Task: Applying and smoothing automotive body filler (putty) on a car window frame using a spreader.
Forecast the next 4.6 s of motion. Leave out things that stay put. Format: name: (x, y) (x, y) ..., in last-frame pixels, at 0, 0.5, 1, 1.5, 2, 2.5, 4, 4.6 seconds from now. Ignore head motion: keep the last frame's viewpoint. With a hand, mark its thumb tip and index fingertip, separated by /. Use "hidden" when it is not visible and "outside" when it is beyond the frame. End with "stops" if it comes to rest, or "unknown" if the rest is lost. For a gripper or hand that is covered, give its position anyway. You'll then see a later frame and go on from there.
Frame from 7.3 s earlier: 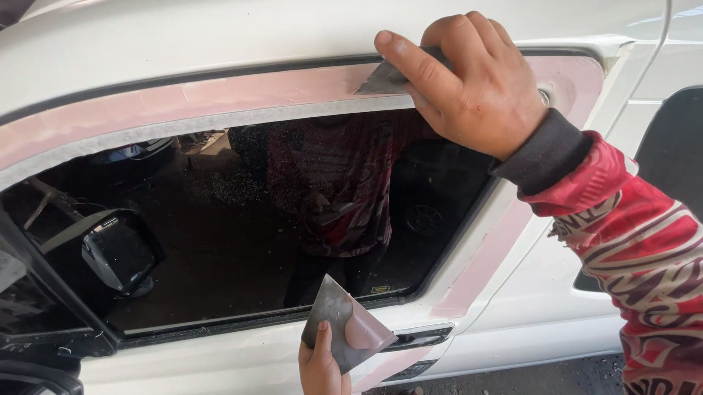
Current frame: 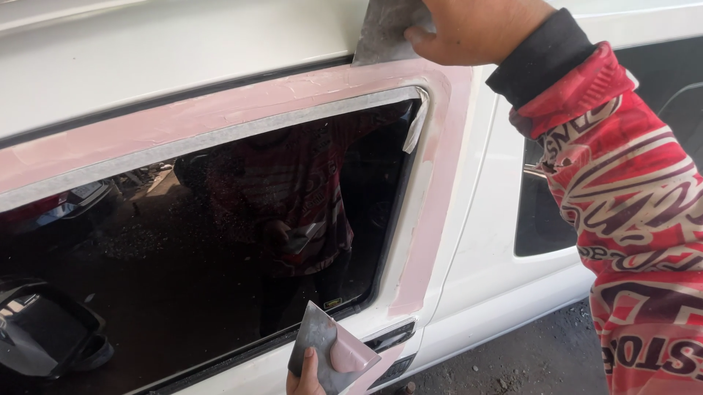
gray metal putty spreader: hidden hidden hidden (444, 289) (451, 324) (482, 326) (491, 82) (484, 91)
metal plate with pink filler: (330, 350) (337, 352) (342, 351) (327, 347) (375, 332) (395, 309) (407, 316) (406, 319)
left hand: (310, 349)/(314, 337) (316, 348)/(319, 338) (322, 347)/(323, 339) (306, 341)/(312, 326) (353, 329)/(358, 310) (376, 313)/(378, 298) (389, 320)/(386, 310) (388, 322)/(384, 311)

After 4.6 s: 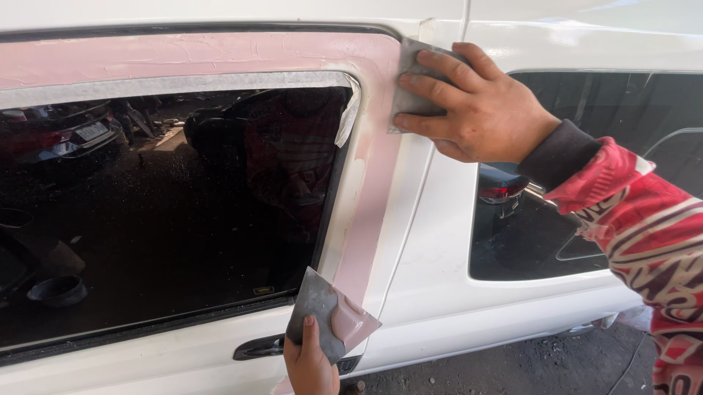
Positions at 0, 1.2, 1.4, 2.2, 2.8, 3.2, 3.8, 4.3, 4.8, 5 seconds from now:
gray metal putty spreader: (424, 88) (358, 315) (339, 324) (306, 317) (357, 80) (369, 86) (390, 88) (371, 90) (337, 88) (320, 68)
metal plate with pink filler: (328, 317) (310, 286) (302, 302) (210, 278) (210, 298) (216, 302) (218, 305) (218, 303) (210, 306) (210, 307)
left hand: (306, 317)/(309, 305) (299, 301)/(305, 280) (287, 295)/(300, 280) (187, 286)/(196, 270) (185, 294)/(191, 278) (190, 298)/(195, 285) (195, 301)/(200, 286) (194, 298)/(198, 286) (186, 300)/(193, 289) (184, 300)/(192, 288)
right hand: (431, 132)/(398, 120) (361, 364)/(337, 335) (344, 362)/(326, 327) (304, 342)/(302, 303) (334, 107)/(342, 65) (347, 108)/(356, 68) (361, 105)/(378, 67) (343, 111)/(356, 70) (312, 113)/(322, 68) (295, 103)/(305, 55)

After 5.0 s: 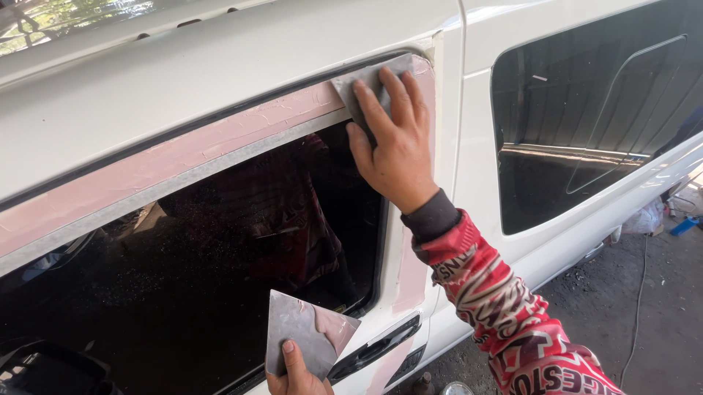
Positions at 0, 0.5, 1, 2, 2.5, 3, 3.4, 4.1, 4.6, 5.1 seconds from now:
gray metal putty spreader: (375, 94) (332, 253) (350, 279) (361, 106) (354, 111) (360, 116) (332, 113) (298, 131) (259, 138) (227, 150)
metal plate with pink filler: (309, 338) (295, 314) (279, 300) (257, 334) (256, 336) (253, 337) (251, 342) (241, 348) (237, 350) (224, 363)
left hand: (288, 339)/(283, 328) (266, 325)/(259, 305) (259, 321)/(259, 300) (234, 347)/(229, 329) (233, 349)/(226, 332) (230, 353)/(224, 335) (227, 356)/(226, 337) (216, 363)/(214, 343) (213, 368)/(213, 349) (198, 382)/(200, 361)
right hand: (357, 129)/(361, 88) (352, 278)/(328, 240) (355, 321)/(336, 287) (341, 139)/(335, 104) (335, 143)/(328, 107) (342, 146)/(332, 111) (316, 149)/(304, 113) (284, 167)/(270, 128) (247, 180)/(227, 139) (214, 193)/(190, 153)

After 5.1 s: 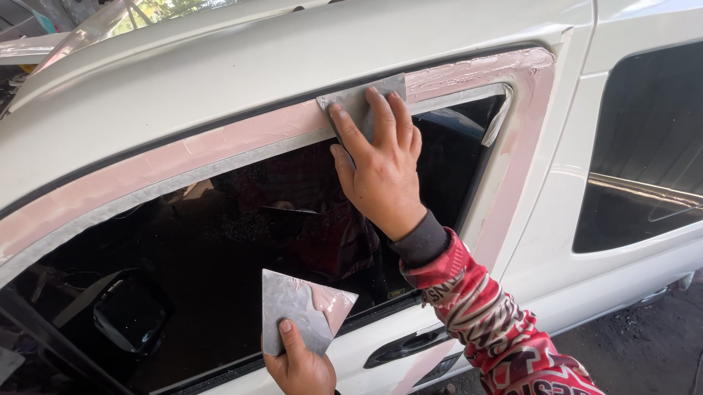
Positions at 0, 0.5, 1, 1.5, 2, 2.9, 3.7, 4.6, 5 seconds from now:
gray metal putty spreader: (364, 112) (335, 120) (323, 126) (365, 314) (450, 272) (267, 167) (274, 154) (346, 133) (374, 126)
metal plate with pink filler: (304, 313) (297, 319) (288, 325) (316, 317) (362, 308) (317, 340) (319, 335) (348, 320) (360, 314)
left hand: (284, 323)/(282, 307) (276, 332)/(276, 315) (267, 338)/(267, 323) (291, 321)/(292, 300) (344, 319)/(345, 306) (298, 357)/(301, 337) (301, 350)/(303, 335) (331, 330)/(331, 316) (344, 324)/(344, 310)
right hand: (340, 151)/(335, 109) (313, 160)/(305, 117) (300, 168)/(292, 125) (385, 349)/(358, 325) (462, 294)/(444, 267) (294, 211)/(252, 182) (297, 199)/(257, 167) (362, 183)/(334, 145) (389, 175)/(363, 136)

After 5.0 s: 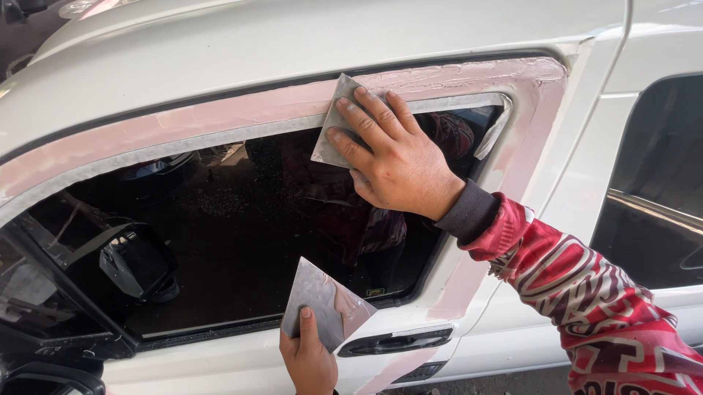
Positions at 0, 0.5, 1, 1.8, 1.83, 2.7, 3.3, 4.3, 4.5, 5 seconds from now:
gray metal putty spreader: (346, 123) (381, 118) (418, 112) (471, 106) (473, 106) (522, 102) (537, 138) (483, 223) (421, 160) (287, 109)
metal plate with pink filler: (323, 305) (334, 304) (347, 300) (360, 296) (361, 296) (371, 291) (375, 290) (355, 298) (338, 306) (292, 313)
left hand: (304, 312)/(310, 298) (314, 308)/(320, 294) (328, 303)/(331, 289) (341, 298)/(343, 284) (342, 298)/(343, 284) (354, 291)/(354, 277) (357, 288)/(357, 275) (328, 298)/(331, 276) (312, 306)/(316, 285) (264, 319)/(273, 300)
right hand: (357, 176)/(331, 132) (388, 171)/(365, 127) (419, 166)/(400, 121) (466, 156)/(452, 112) (468, 156)/(453, 112) (505, 152)/(505, 103) (517, 180)/(527, 134) (480, 259)/(476, 219) (412, 202)/(402, 170) (299, 165)/(269, 122)

